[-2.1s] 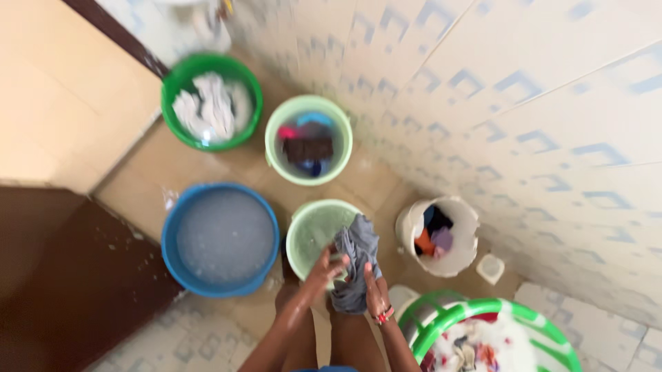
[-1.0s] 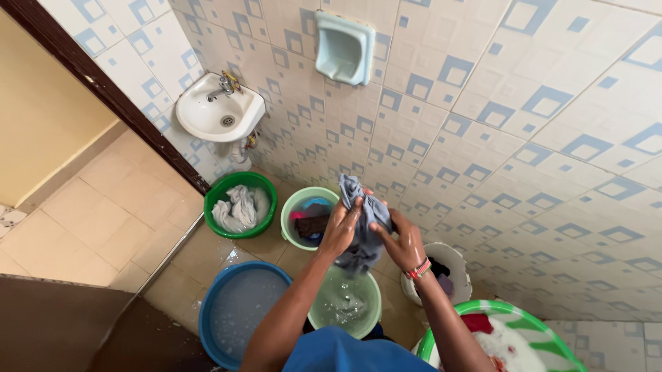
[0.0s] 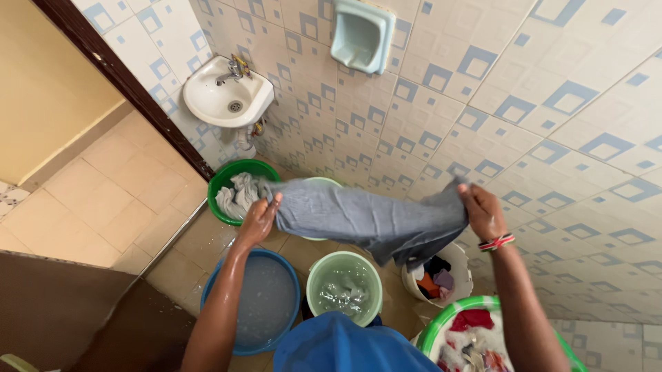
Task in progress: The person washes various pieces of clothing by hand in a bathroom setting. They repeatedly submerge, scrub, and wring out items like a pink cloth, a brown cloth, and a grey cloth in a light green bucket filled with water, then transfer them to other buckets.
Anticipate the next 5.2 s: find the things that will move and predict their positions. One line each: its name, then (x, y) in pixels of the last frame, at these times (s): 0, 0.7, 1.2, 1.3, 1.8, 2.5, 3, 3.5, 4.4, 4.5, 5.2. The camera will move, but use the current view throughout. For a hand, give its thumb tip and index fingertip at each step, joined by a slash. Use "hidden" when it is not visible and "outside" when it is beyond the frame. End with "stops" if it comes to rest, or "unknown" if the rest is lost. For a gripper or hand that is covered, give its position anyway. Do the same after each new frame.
grey cloth: (367, 219) (353, 274) (361, 233) (353, 216) (347, 229) (350, 248) (352, 259) (363, 228) (376, 248) (374, 247) (364, 211)
left hand: (282, 196)/(271, 213) (300, 245)/(296, 250) (274, 208)/(273, 220) (270, 198)/(270, 211) (264, 204)/(259, 215) (281, 231)/(272, 224) (275, 254)/(271, 246) (328, 211)/(322, 213) (351, 246)/(345, 222) (346, 244)/(335, 226) (363, 182)/(357, 179)
right hand: (458, 188)/(461, 203) (414, 232)/(419, 244) (434, 213)/(436, 222) (427, 212)/(428, 222) (422, 206)/(419, 210) (414, 225)/(419, 215) (438, 247)/(433, 242) (402, 209)/(416, 228) (403, 229)/(401, 219) (415, 227)/(413, 218) (369, 208)/(381, 189)

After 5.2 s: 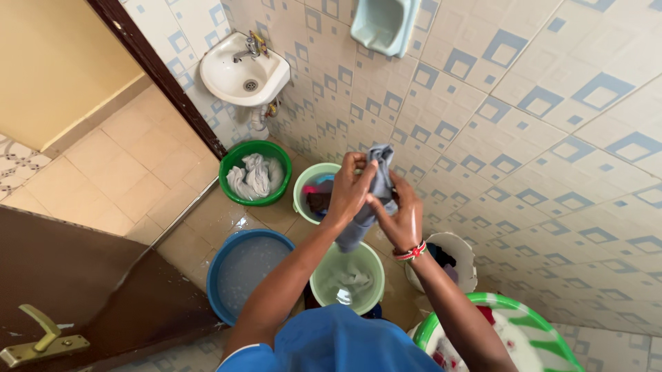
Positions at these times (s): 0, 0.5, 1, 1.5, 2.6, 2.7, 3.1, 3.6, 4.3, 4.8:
grey cloth: (372, 194) (376, 205) (353, 255) (334, 245) (326, 210) stops
white ribbed cloth: (351, 281) (351, 281) (351, 281) (351, 281) (351, 281) (351, 281) (358, 281) (342, 283) (338, 291) (342, 296)
left hand: (374, 164)/(368, 162) (368, 222)/(365, 199) (338, 232)/(342, 238) (325, 251)/(323, 261) (319, 211)/(314, 207) (319, 209)/(312, 203) (333, 243)/(334, 242) (343, 265)/(339, 267) (341, 284)/(344, 286) (339, 284)/(339, 282)
right hand: (378, 191)/(391, 173) (396, 169)/(397, 165) (367, 230)/(360, 239) (342, 243)/(345, 252) (336, 207)/(335, 204) (341, 209)/(339, 210) (363, 271)/(369, 271) (348, 277)/(349, 275) (349, 278)/(349, 277) (340, 274)/(341, 269)

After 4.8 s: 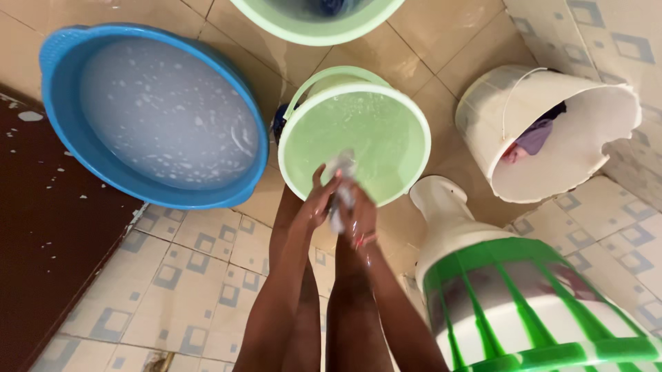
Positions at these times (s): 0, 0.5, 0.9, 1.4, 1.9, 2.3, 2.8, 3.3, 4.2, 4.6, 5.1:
white ribbed cloth: (340, 191) (339, 143) (351, 149) (348, 181) (358, 260) (368, 281) (367, 241) (367, 240) hidden hidden hidden
left hand: (337, 180)/(337, 166) (317, 150)/(305, 147) (332, 158)/(336, 172) (366, 218)/(361, 213) (362, 258)/(348, 209) (332, 250)/(375, 238) (385, 214)/(375, 233) (369, 203)/(369, 212) unknown
right hand: (340, 194)/(344, 181) (373, 142)/(379, 128) (355, 174)/(352, 168) (364, 187)/(339, 188) (372, 286)/(335, 252) (395, 318)/(361, 301) (340, 253)/(346, 248) (349, 250)/(364, 238) unknown

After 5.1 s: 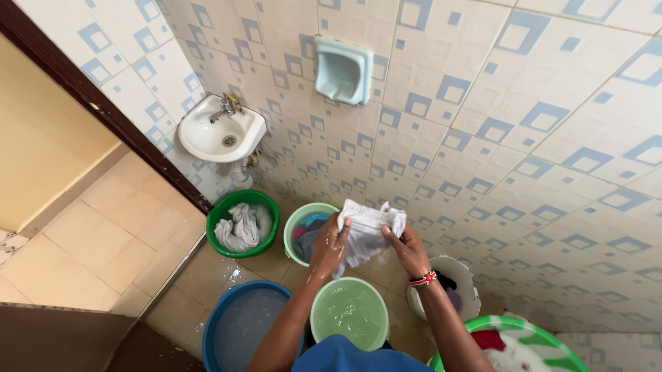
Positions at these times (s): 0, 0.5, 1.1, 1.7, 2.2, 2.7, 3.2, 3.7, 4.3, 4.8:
white ribbed cloth: (366, 229) (352, 236) (353, 202) (359, 253) (358, 269) (363, 255) (375, 243) (370, 265) (365, 241) (352, 278)
left hand: (348, 219)/(349, 218) (288, 199)/(294, 215) (305, 214)/(318, 213) (298, 239)/(292, 251) (301, 258)/(301, 248) (293, 244)/(295, 240) (362, 240)/(367, 228) (356, 252)/(346, 244) (354, 249)/(343, 221) (354, 291)/(354, 288)
right hand: (385, 229)/(381, 225) (432, 211)/(443, 195) (406, 217)/(407, 217) (424, 229)/(425, 233) (422, 259)/(423, 243) (433, 238)/(431, 241) (378, 240)/(384, 231) (403, 237)/(400, 230) (378, 235)/(377, 224) (372, 254)/(358, 260)

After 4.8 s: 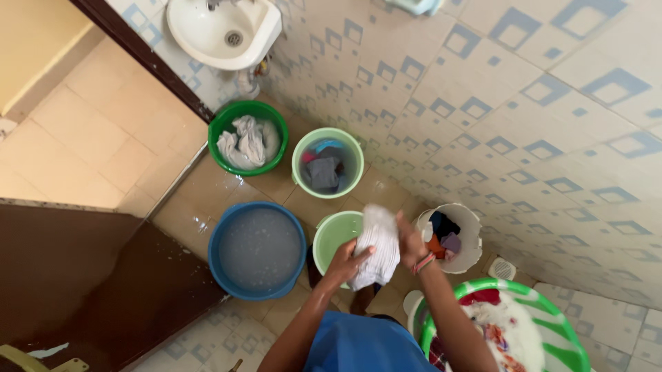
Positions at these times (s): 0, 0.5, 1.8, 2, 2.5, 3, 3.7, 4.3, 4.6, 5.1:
grey cloth: (323, 173) (323, 173) hidden hidden hidden (319, 157) (325, 159) hidden hidden hidden
white ribbed cloth: (376, 248) (329, 229) (323, 173) (319, 151) (324, 143) (324, 143) hidden hidden hidden hidden
small light green bucket: (343, 246) (343, 246) (343, 246) (343, 246) (343, 246) (343, 246) (343, 246) (343, 246) (343, 246) (357, 248)
left hand: (372, 251)/(371, 245) (324, 233)/(326, 237) (325, 178)/(319, 170) (319, 165)/(310, 161) (324, 185)/(318, 184) (307, 152)/(303, 155) (320, 169)/(320, 160) (324, 181)/(324, 171) (337, 196)/(335, 186) (348, 220)/(344, 207)
right hand: (399, 216)/(381, 218) (334, 228)/(337, 225) (332, 181)/(335, 175) (333, 161)/(338, 161) (329, 178)/(333, 164) (341, 171)/(340, 162) (333, 179)/(334, 169) (335, 182)/(334, 175) (358, 203)/(362, 194) (380, 259)/(393, 257)

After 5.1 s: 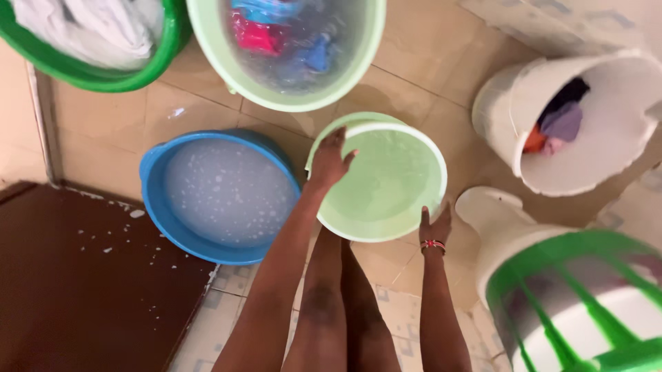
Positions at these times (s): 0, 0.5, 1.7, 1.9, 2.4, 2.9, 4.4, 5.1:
small light green bucket: (380, 180) (391, 187) (426, 237) (426, 232) (426, 236) (426, 265) (424, 287) (424, 287)
broken white bucket with clothes: (572, 122) (572, 122) (572, 122) (572, 122) hidden hidden (496, 159) (434, 158)
left hand: (356, 151)/(344, 125) (376, 162)/(361, 139) (421, 226)/(410, 198) (422, 217)/(414, 193) (433, 223)/(422, 203) (426, 260)/(411, 234) (505, 152)/(495, 147) (397, 179)/(392, 179)
right hand: (424, 204)/(447, 196) (426, 224)/(428, 228) (458, 271)/(460, 270) (444, 273)/(443, 275) (438, 273)/(440, 277) (441, 299)/(445, 296) (485, 208)/(485, 205) (462, 206)/(464, 209)

